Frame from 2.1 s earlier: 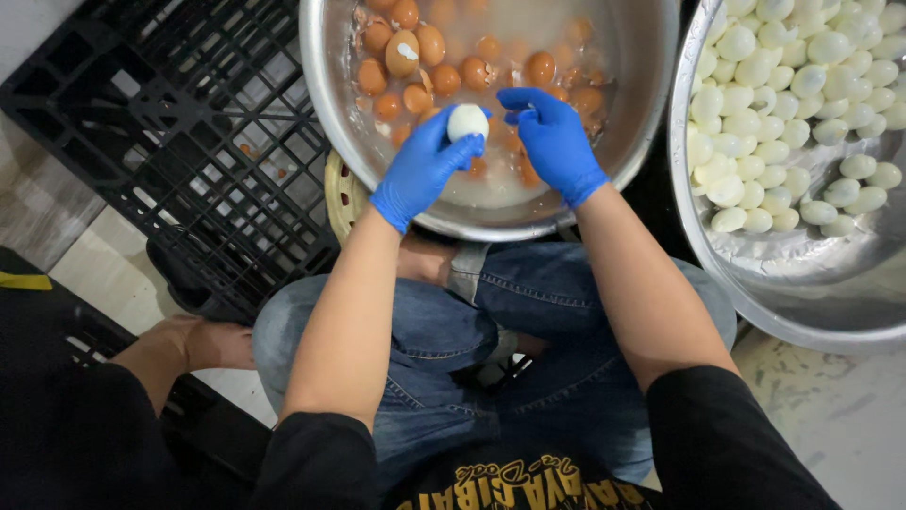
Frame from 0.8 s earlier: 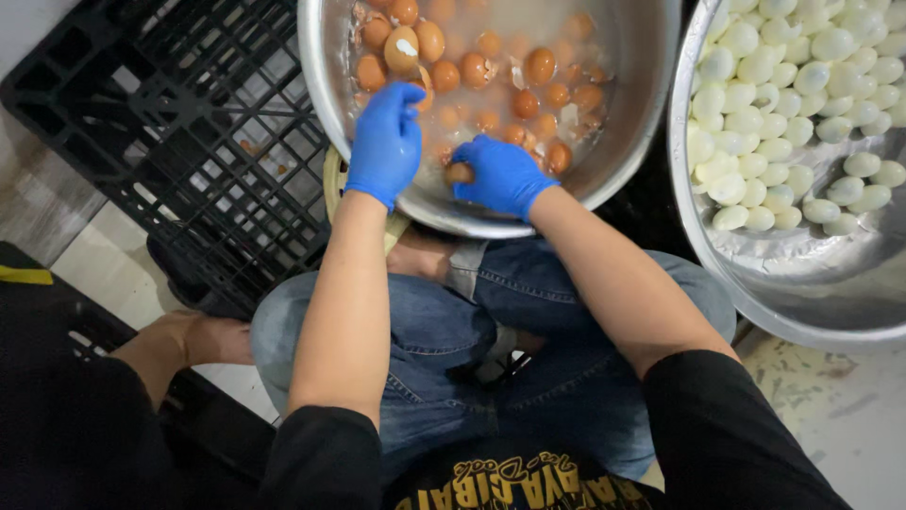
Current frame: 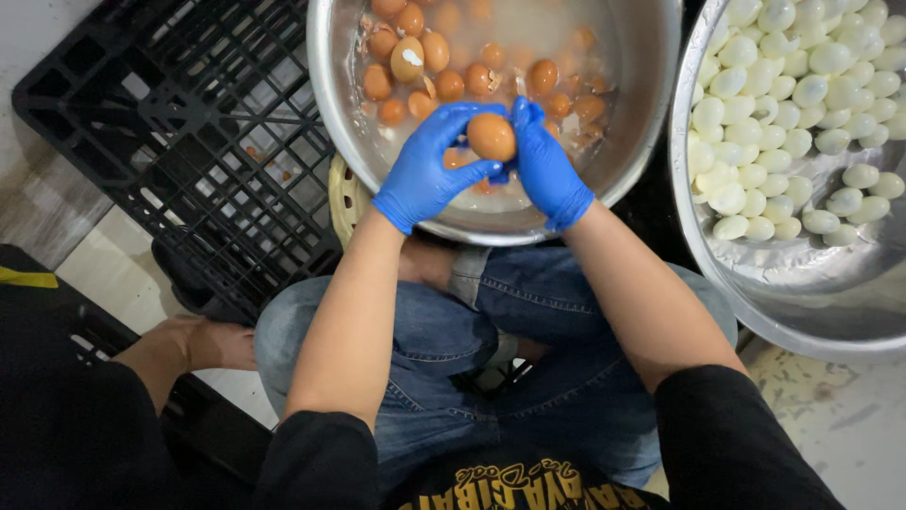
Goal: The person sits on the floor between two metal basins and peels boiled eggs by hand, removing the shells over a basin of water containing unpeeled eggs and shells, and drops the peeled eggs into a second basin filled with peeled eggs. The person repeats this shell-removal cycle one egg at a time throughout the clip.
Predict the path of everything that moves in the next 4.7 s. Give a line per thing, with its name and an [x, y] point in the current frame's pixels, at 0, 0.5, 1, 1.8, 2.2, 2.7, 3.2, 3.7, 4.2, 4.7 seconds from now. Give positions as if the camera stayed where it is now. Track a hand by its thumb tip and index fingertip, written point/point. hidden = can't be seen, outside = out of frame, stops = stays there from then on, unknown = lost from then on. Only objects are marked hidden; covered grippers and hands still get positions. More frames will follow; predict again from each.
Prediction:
boiled egg: [490, 137] [457, 172] [488, 139] [475, 132] [475, 144] [474, 151] [466, 154] [468, 137] [473, 148] [472, 160]
left hand: [499, 166]/[493, 112] [395, 109]/[398, 64] [492, 165]/[483, 122] [480, 155]/[475, 124] [473, 155]/[482, 134] [467, 157]/[479, 126] [466, 155]/[453, 79] [458, 140]/[456, 82] [459, 141]/[459, 82] [477, 140]/[457, 76]
right hand: [519, 108]/[478, 128] [447, 182]/[457, 168] [509, 116]/[468, 139] [512, 114]/[489, 117] [474, 157]/[473, 90] [496, 123]/[475, 111] [479, 137]/[466, 131] [470, 143]/[472, 121] [490, 125]/[473, 106] [484, 132]/[479, 139]

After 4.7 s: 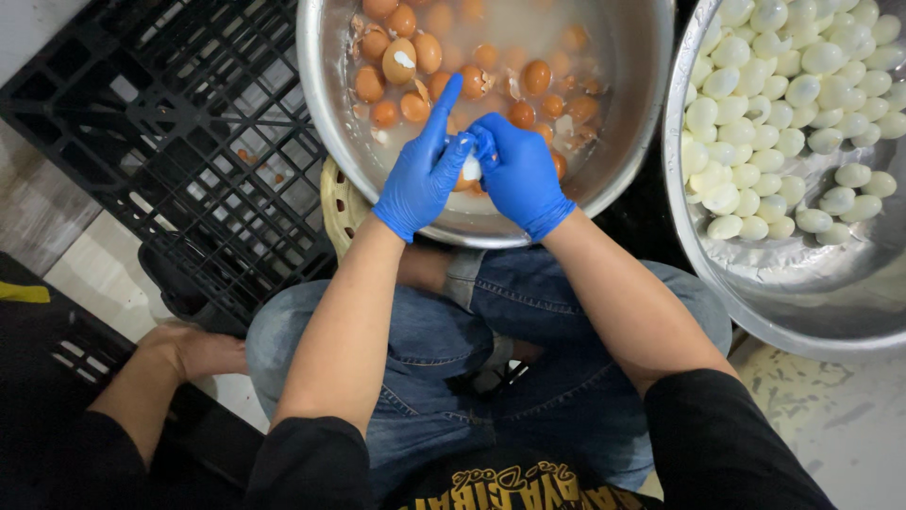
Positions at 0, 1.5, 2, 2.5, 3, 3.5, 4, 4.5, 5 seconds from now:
boiled egg: [466, 162] [470, 135] [466, 139] [460, 136] [466, 137] [451, 147] stops
left hand: [470, 142]/[450, 77] [440, 121]/[461, 112] [444, 124]/[462, 111] [450, 120]/[447, 111] [446, 122]/[450, 117] [428, 117]/[456, 130] [472, 140]/[446, 120] [450, 125]/[462, 141] [443, 117]/[448, 126]
right hand: [477, 133]/[473, 140] [496, 111]/[477, 110] [494, 116]/[475, 120] [462, 141]/[466, 110] [473, 130]/[465, 116] [462, 137]/[448, 123] [496, 110]/[480, 122] [447, 152]/[456, 108] [508, 100]/[493, 105]

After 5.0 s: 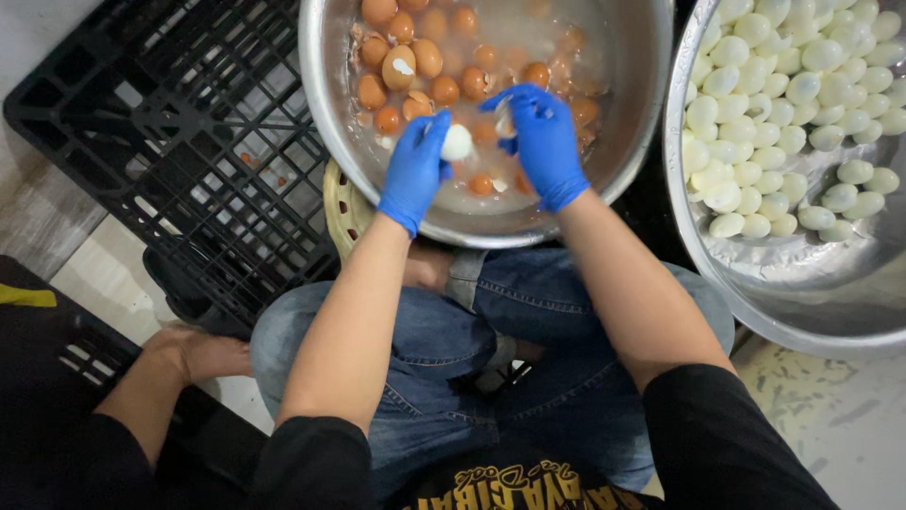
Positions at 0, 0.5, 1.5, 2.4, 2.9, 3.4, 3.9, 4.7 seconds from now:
boiled egg: [453, 143] [444, 170] hidden [463, 125] [453, 130] [448, 133] [443, 137] [454, 131]
left hand: [443, 119]/[448, 128] [440, 119]/[448, 140] [424, 119]/[421, 129] [442, 115]/[456, 118] [445, 124]/[441, 113] [404, 97]/[443, 109] [418, 99]/[455, 118] [443, 127]/[464, 104]
right hand: [508, 101]/[493, 106] [448, 157]/[444, 136] [478, 148]/[446, 140] [458, 151]/[468, 87] [475, 143]/[466, 105] [425, 208]/[418, 122] [465, 152]/[459, 112] [503, 115]/[498, 93]

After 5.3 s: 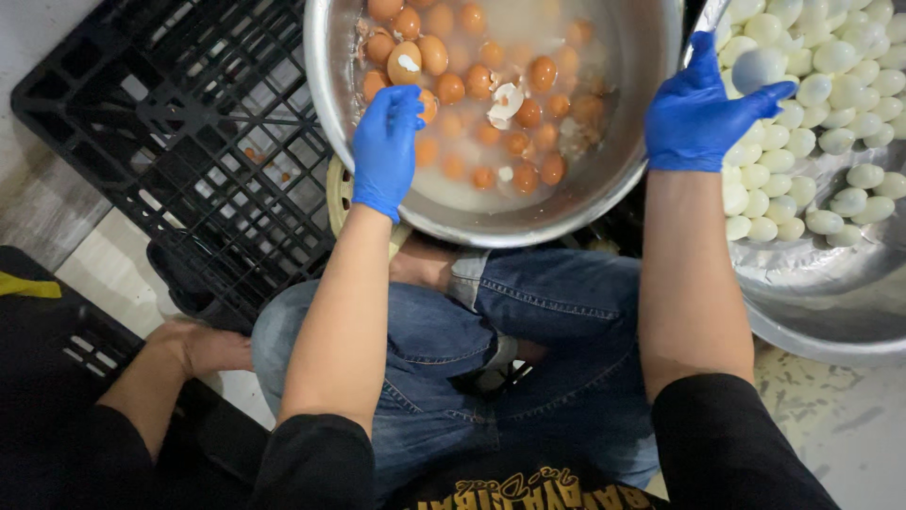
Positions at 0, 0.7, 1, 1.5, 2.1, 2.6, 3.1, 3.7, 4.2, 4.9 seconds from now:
boiled egg: [484, 177] [485, 180] [458, 190] [455, 193] [474, 126] [476, 125] [475, 140] [468, 134] [474, 129] [475, 125]
left hand: [411, 96]/[417, 90] [446, 128]/[439, 118] [440, 122]/[433, 113] [434, 116]/[447, 110] [480, 144]/[466, 119] [474, 138]/[474, 111] [473, 144]/[477, 123] [476, 138]/[472, 115] [463, 132]/[462, 108] [448, 118]/[462, 109]
right hand: [775, 90]/[700, 46] [488, 198]/[505, 187] [440, 199]/[455, 180] [446, 186]/[437, 191] [483, 131]/[483, 120] [502, 105]/[488, 103] [503, 110]/[490, 131] [485, 127]/[480, 114] [520, 95]/[498, 95] [479, 123]/[472, 105]

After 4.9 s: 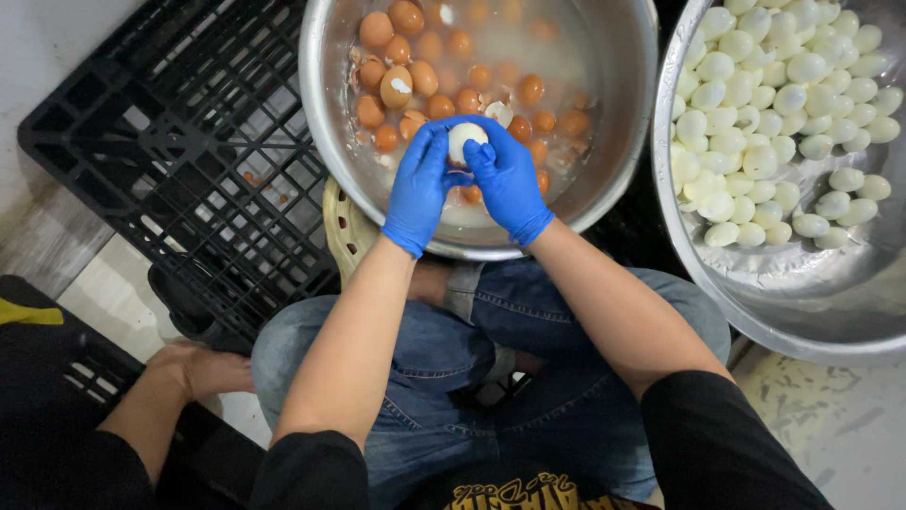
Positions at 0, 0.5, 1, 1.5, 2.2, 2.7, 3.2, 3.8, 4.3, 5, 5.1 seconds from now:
boiled egg: [466, 143] [463, 155] [462, 143] [464, 142] [455, 141] [470, 162] [447, 205] [463, 207] [485, 164] [453, 153] [463, 156]
left hand: [440, 137]/[454, 128] [447, 142]/[466, 139] [457, 152]/[466, 126] [441, 140]/[453, 131] [447, 155]/[450, 124] [446, 143]/[438, 139] [428, 143]/[404, 109] [444, 149]/[428, 128] [482, 173]/[478, 136] [442, 141]/[449, 123] [436, 127]/[463, 149]
right hand: [469, 141]/[462, 124] [502, 121]/[480, 141] [468, 139]/[471, 130] [491, 128]/[480, 133] [521, 113]/[530, 107] [469, 162]/[460, 146] [470, 197]/[463, 191] [460, 215]/[459, 199] [487, 133]/[460, 158] [478, 140]/[468, 125] [464, 156]/[453, 135]

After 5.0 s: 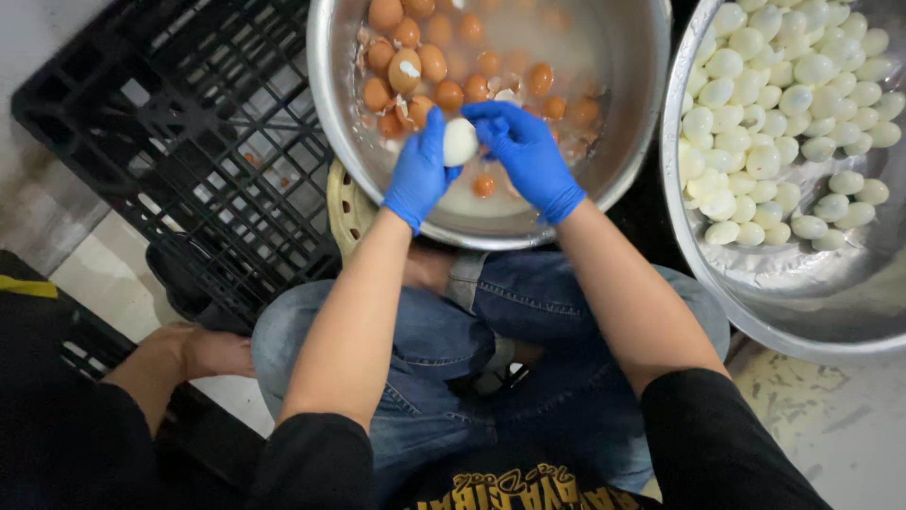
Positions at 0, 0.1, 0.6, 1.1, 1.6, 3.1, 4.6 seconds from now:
boiled egg: [457, 142] [468, 145] [456, 148] [722, 71] hidden hidden hidden
boiled egg: [484, 184] [484, 184] [484, 184] [484, 184] hidden [480, 134] [472, 136]
left hand: [447, 128]/[454, 111] [442, 114]/[468, 138] [448, 116]/[472, 142] [435, 127]/[431, 126] [449, 141]/[442, 140] [470, 154]/[478, 100] [472, 145]/[474, 99]
right hand: [484, 129]/[474, 114] [469, 145]/[459, 123] [499, 134]/[485, 113] [747, 77]/[701, 31] [472, 204]/[482, 191] [492, 133]/[484, 120] [505, 119]/[492, 126]

